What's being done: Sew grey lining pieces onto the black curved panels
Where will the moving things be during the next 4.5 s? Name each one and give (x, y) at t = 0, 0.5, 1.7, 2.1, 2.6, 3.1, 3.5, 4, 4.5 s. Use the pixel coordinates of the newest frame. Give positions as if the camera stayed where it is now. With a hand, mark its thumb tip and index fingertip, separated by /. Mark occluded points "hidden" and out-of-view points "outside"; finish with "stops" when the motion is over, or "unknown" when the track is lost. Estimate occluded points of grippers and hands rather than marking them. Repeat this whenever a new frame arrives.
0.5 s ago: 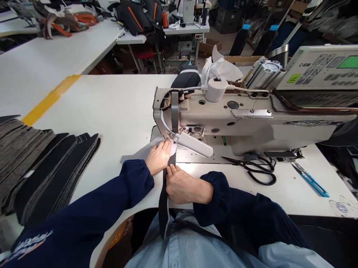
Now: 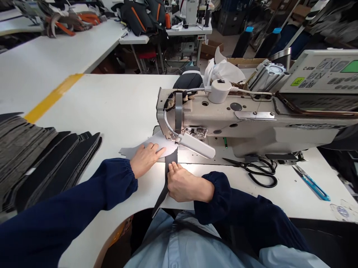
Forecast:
wide grey-backed black fabric panel: (154, 146) (160, 146) (161, 137) (157, 126) (157, 121) (159, 117) (152, 124) (139, 177) (137, 195)
black curved fabric strip: (168, 173) (170, 165) (177, 155) hidden hidden hidden hidden (153, 164) (153, 163)
left hand: (150, 154)/(163, 149) (155, 167)/(162, 165) (168, 159)/(172, 163) (168, 149)/(175, 151) (167, 141)/(170, 146) (165, 139)/(170, 140) (157, 137)/(160, 134) (139, 174)/(133, 182) (64, 164)/(61, 167)
right hand: (168, 189)/(167, 171) (170, 186)/(167, 171) (167, 178)/(163, 170) (164, 167)/(165, 157) (161, 167)/(164, 154) (162, 167)/(164, 154) (165, 164)/(163, 153) (156, 178)/(148, 172) (157, 188)/(154, 190)

